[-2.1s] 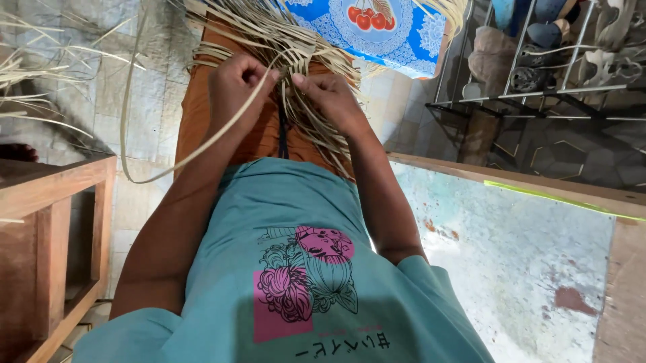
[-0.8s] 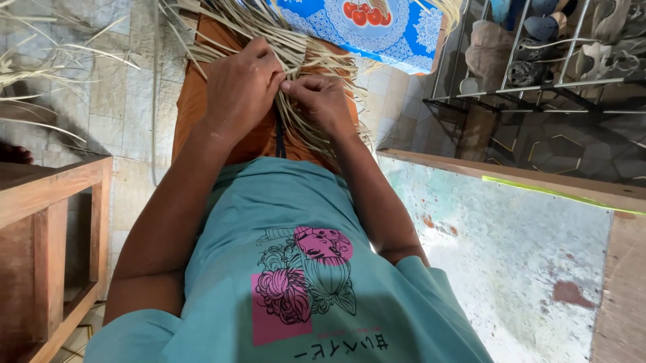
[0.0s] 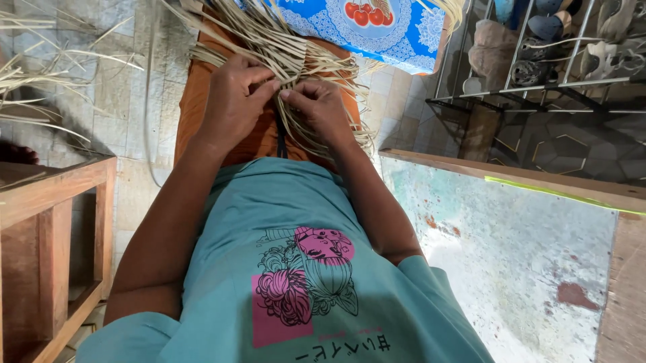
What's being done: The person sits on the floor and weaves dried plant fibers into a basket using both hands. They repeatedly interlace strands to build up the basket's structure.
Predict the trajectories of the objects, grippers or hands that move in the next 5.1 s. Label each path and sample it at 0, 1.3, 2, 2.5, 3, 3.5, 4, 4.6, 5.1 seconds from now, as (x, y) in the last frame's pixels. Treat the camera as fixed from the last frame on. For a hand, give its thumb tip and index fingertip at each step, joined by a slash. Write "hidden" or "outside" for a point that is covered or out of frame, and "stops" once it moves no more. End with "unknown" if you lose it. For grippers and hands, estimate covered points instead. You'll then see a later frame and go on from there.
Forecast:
partly woven bundle of dried plant fibers: (288, 69) (288, 68) (289, 69) (274, 61) (268, 60) (341, 93) (290, 49) (289, 52) (286, 53)
left hand: (279, 80)/(276, 72) (280, 80)/(279, 84) (280, 80)/(283, 81) (281, 78)/(281, 88) (284, 86)/(269, 93) (346, 108)/(344, 105) (289, 63)/(290, 60) (282, 65)/(282, 67) (290, 70)/(290, 75)
right hand: (281, 92)/(294, 109) (284, 90)/(292, 107) (290, 93)/(294, 105) (270, 64)/(279, 73) (268, 93)/(278, 90) (345, 122)/(348, 121) (294, 102)/(301, 107) (295, 90)/(297, 98) (297, 67)/(297, 77)

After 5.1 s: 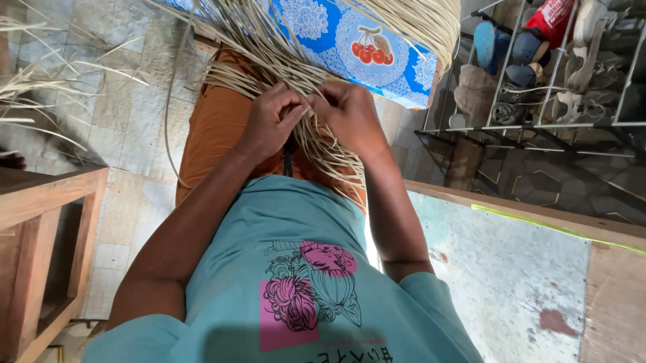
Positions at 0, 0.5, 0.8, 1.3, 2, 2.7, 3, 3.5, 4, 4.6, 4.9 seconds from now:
partly woven bundle of dried plant fibers: (303, 86) (297, 84) (297, 82) (304, 88) (306, 92) (306, 98) (302, 98) (310, 108) (316, 111) (317, 108) (314, 104)
left hand: (305, 101)/(304, 105) (305, 110)/(299, 111) (307, 112)/(303, 115) (299, 106)/(297, 117) (306, 109)/(302, 118) (308, 122)/(305, 125) (312, 123)/(296, 136) (316, 126)/(307, 134) (312, 129)/(304, 135) (311, 126)/(311, 120) (313, 123)/(314, 119)
right hand: (312, 98)/(311, 108) (301, 100)/(307, 99) (307, 107)/(309, 101) (304, 137)/(317, 136) (316, 104)/(310, 113) (315, 105)/(333, 120) (313, 106)/(314, 111) (310, 146)/(317, 143) (322, 131)/(319, 133) (331, 121)/(330, 114) (320, 111)/(321, 115)

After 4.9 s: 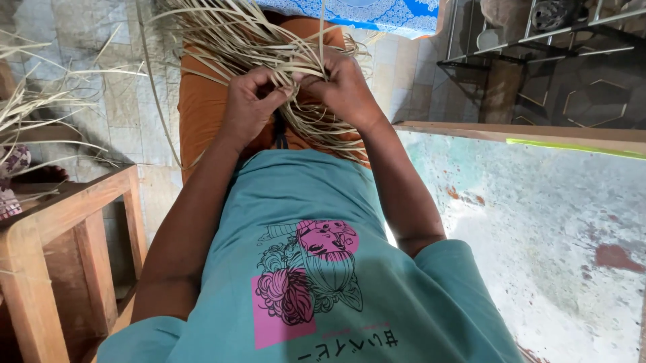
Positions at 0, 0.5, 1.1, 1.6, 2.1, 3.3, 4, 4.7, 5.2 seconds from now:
partly woven bundle of dried plant fibers: (286, 67) (287, 64) (295, 65) (303, 69) (306, 67) (290, 65) (288, 65) (281, 51) (276, 52)
left hand: (292, 88)/(293, 83) (291, 90)/(298, 79) (297, 86)/(293, 86) (301, 90)/(300, 81) (293, 83)/(299, 82) (280, 80)/(282, 73) (277, 85)/(280, 84) (282, 68)/(274, 82) (286, 62)/(286, 73)
right hand: (291, 74)/(293, 78) (287, 72)/(291, 71) (297, 115)/(301, 102) (329, 160)/(322, 165) (287, 127)/(310, 101) (296, 121)/(306, 126) (293, 100)/(311, 115) (280, 98)/(291, 105) (289, 80)/(285, 59)

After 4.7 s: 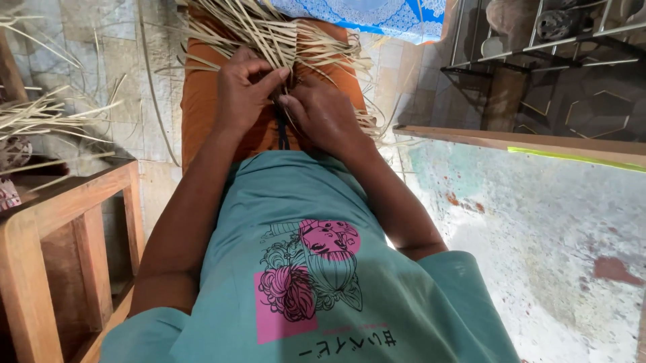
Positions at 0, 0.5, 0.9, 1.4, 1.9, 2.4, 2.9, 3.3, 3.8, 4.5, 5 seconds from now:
partly woven bundle of dried plant fibers: (286, 50) (281, 51) (285, 50) (297, 50) (293, 53) (285, 54) (284, 59) (284, 61) (285, 61) (284, 66) (275, 55)
left hand: (286, 68)/(278, 82) (291, 62)/(290, 73) (292, 63)/(283, 64) (263, 70)/(267, 78) (293, 63)/(293, 63) (267, 81)/(272, 88) (275, 71)/(275, 71) (270, 71)/(269, 71) (278, 76)/(278, 79) (280, 78)/(284, 79) (280, 78)/(287, 72)
right hand: (283, 97)/(294, 105) (293, 80)/(289, 59) (296, 73)/(291, 61) (183, 64)/(187, 71) (179, 196)/(168, 195) (292, 64)/(289, 84) (284, 83)/(304, 99) (285, 88)/(287, 97) (289, 86)/(287, 92) (296, 70)/(306, 83) (272, 71)/(283, 73)

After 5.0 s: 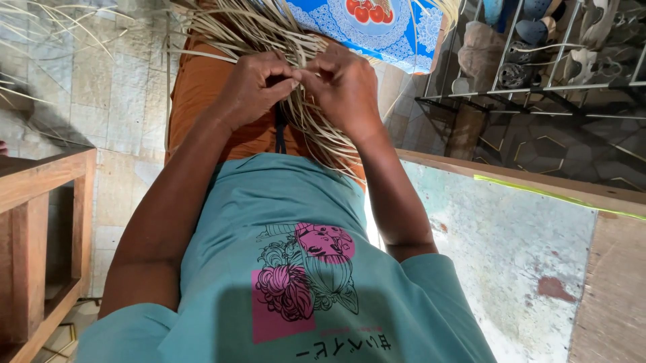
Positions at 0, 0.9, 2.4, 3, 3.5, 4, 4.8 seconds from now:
left hand: (295, 81)/(302, 76) (298, 80)/(297, 82) (298, 84)/(298, 80) (304, 81)/(301, 80) (298, 78)/(297, 86) stops
right hand: (293, 73)/(301, 77) (295, 117)/(297, 114) (299, 58)/(299, 58) (295, 99)/(294, 101) (305, 99)/(312, 103) (287, 60)/(289, 73) (295, 90)/(309, 96)

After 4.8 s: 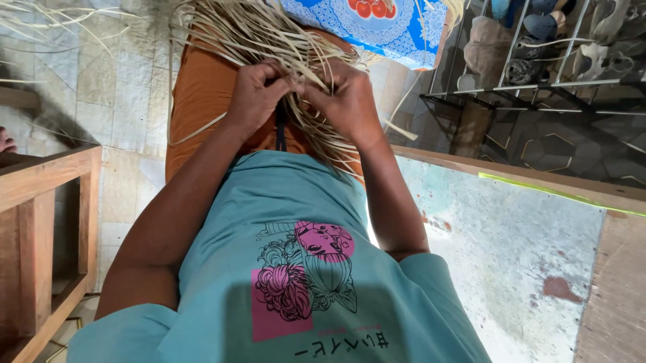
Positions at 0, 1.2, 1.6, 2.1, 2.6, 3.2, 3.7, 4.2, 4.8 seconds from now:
partly woven bundle of dried plant fibers: (297, 65) (301, 60) (302, 60) (299, 59) (307, 61) (310, 61) (305, 55) (297, 56) (299, 56)
left hand: (298, 82)/(301, 88) (298, 78)/(293, 88) (302, 77)/(280, 91) (292, 81)/(279, 87) (305, 71)/(299, 84) (309, 65)/(301, 66) (304, 51)/(296, 54) outside (296, 54)/(294, 65)
right hand: (295, 88)/(309, 94) (320, 72)/(314, 60) (329, 70)/(323, 63) (321, 72)/(311, 60) (333, 101)/(312, 84) (361, 88)/(457, 36) (292, 99)/(308, 107) (297, 105)/(308, 112) (278, 117)/(290, 119)

